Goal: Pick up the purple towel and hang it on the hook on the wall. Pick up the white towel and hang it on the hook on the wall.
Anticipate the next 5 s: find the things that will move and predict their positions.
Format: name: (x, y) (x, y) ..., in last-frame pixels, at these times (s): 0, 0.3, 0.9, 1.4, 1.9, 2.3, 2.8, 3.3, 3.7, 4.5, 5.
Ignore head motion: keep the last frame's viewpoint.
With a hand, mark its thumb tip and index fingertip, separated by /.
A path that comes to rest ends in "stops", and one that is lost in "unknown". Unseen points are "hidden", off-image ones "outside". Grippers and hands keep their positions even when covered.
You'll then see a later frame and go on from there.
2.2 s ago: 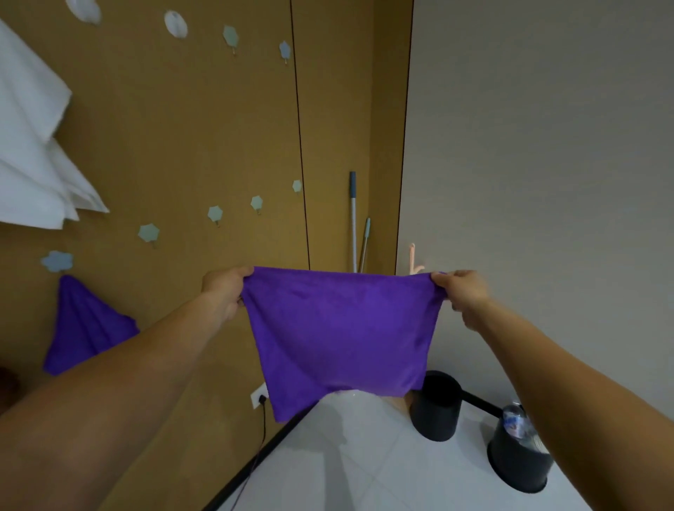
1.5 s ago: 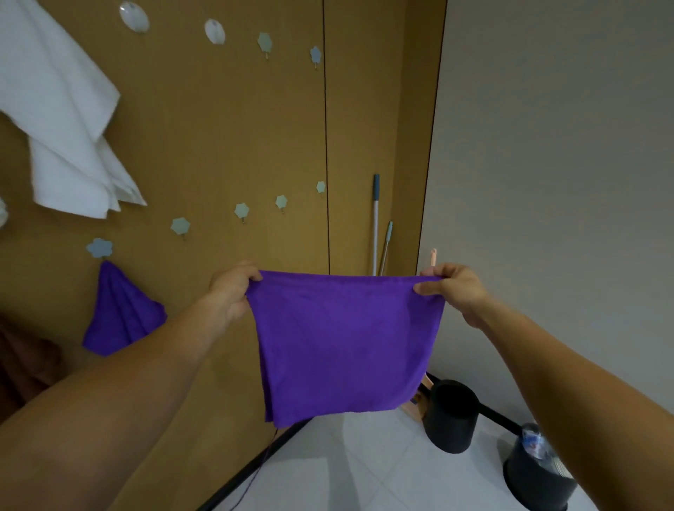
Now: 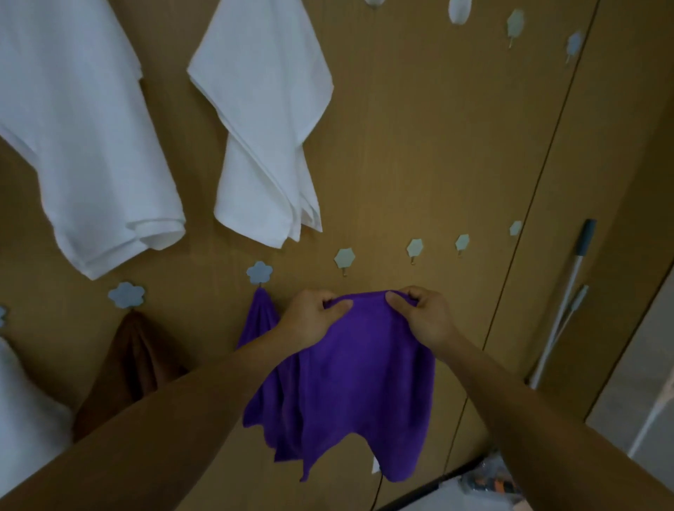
purple towel: (366, 379) (352, 327) (346, 341) (346, 335) (346, 344) (350, 355) (347, 338) stops
left hand: (351, 299)/(344, 318) (336, 255)/(330, 261) (330, 290)/(326, 300) (328, 294)/(313, 293) (339, 309)/(338, 290) (332, 328)/(335, 329) (339, 324)/(320, 307) (356, 363)/(346, 325) outside/(465, 504) unknown
right hand: (388, 292)/(388, 304) (371, 253)/(373, 260) (351, 278)/(361, 287) (364, 297)/(365, 285) (354, 308)/(346, 299) (363, 324)/(360, 327) (360, 322)/(359, 304) (395, 382)/(403, 349) outside unknown

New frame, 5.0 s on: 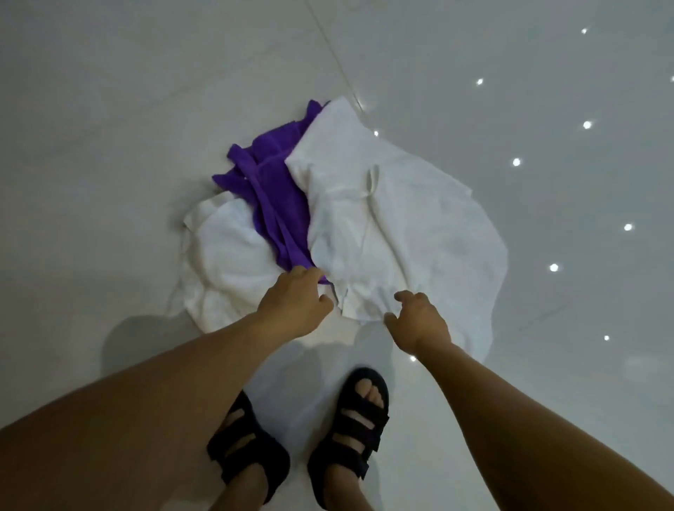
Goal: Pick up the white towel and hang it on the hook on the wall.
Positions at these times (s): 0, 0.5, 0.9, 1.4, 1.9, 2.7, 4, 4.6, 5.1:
white towel: (437, 248) (426, 256) (457, 238) hidden hidden hidden hidden hidden hidden
left hand: (327, 293)/(319, 274) (332, 276)/(330, 261) (338, 277)/(334, 256) unknown
right hand: (390, 311)/(398, 294) (368, 261)/(369, 265) (414, 257)/(415, 266) unknown

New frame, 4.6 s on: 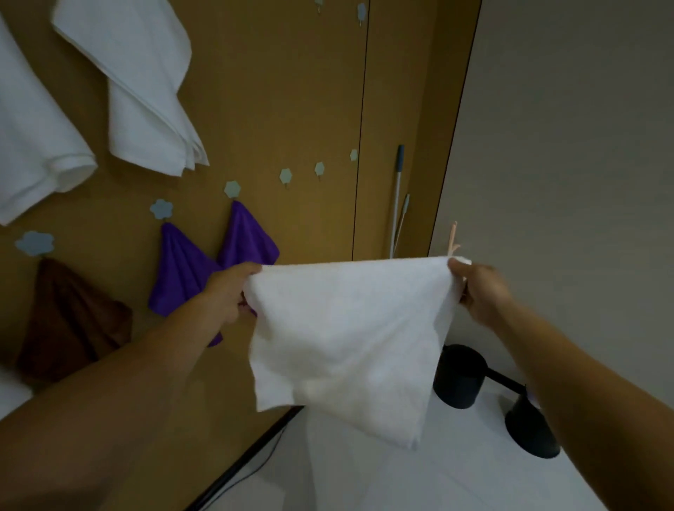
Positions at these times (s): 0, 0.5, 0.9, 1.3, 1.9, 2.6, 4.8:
white towel: (353, 342) (357, 335) (372, 351) (353, 341) (308, 247) (274, 153) (230, 83)
left hand: (263, 268)/(261, 273) (247, 270)/(250, 256) (249, 292)/(247, 275) (238, 284)/(252, 281) (247, 182)/(244, 175) (249, 64)/(246, 82) (201, 14)/(197, 9)
right hand: (446, 261)/(448, 265) (443, 263)/(451, 252) (421, 288)/(425, 279) (387, 258)/(394, 258) (350, 174)/(348, 167) (278, 77)/(286, 90) (222, 18)/(220, 20)

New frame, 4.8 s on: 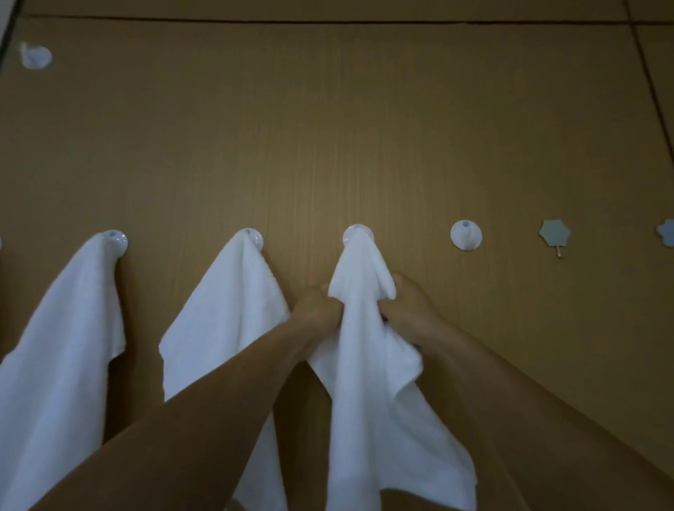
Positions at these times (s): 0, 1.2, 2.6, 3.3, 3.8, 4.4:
left hand: (344, 299)/(346, 292) outside unknown
right hand: (371, 298)/(371, 300) outside unknown

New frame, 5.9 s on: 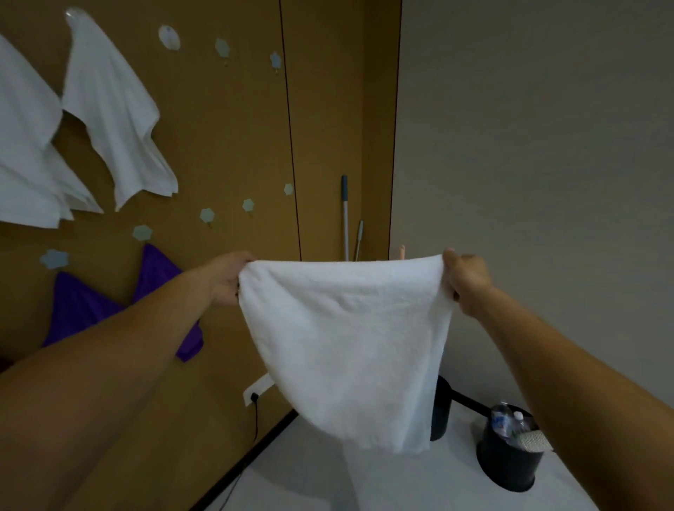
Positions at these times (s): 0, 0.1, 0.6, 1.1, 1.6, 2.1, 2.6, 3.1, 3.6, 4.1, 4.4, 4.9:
white towel: (353, 348) (352, 348) (361, 358) (361, 356) (335, 329) (276, 265) (234, 227) (227, 177) (204, 121) (194, 115) (197, 118) (199, 117)
left hand: (259, 267)/(265, 274) (259, 265)/(265, 271) (267, 288)/(268, 287) (272, 285)/(269, 288) (268, 282)/(259, 276) (212, 193)/(209, 190) (224, 168)/(212, 171) (199, 103)/(190, 105) (159, 22)/(155, 30) (153, 35)/(145, 41) (170, 53)/(165, 67) (167, 53)/(166, 60)
right hand: (446, 251)/(441, 269) (441, 253)/(437, 264) (443, 262)/(448, 266) (449, 267)/(463, 268) (388, 270)/(399, 262) (325, 185)/(326, 179) (246, 164)/(254, 172) (230, 112)/(235, 123) (196, 34)/(199, 44) (180, 37)/(189, 45) (187, 55)/(194, 59) (179, 56)/(182, 57)

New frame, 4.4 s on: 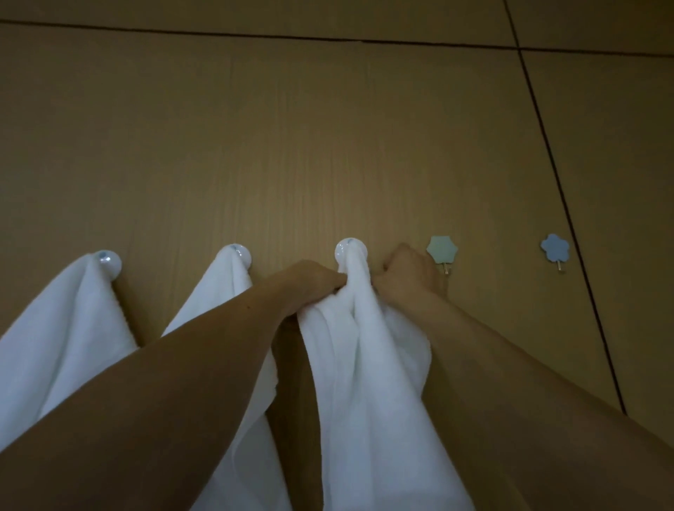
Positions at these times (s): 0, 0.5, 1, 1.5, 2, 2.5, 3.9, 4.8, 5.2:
white towel: (374, 385) (374, 384) (390, 404) (380, 410) (371, 413) (351, 400) hidden hidden hidden
left hand: (346, 273)/(337, 294) (341, 273)/(339, 284) (364, 286)/(365, 298) (338, 320)/(331, 318) (357, 396)/(337, 341) outside unknown
right hand: (376, 270)/(388, 274) (356, 275)/(366, 275) (353, 322)/(349, 302) (366, 347)/(372, 316) (384, 401)/(416, 348) outside unknown

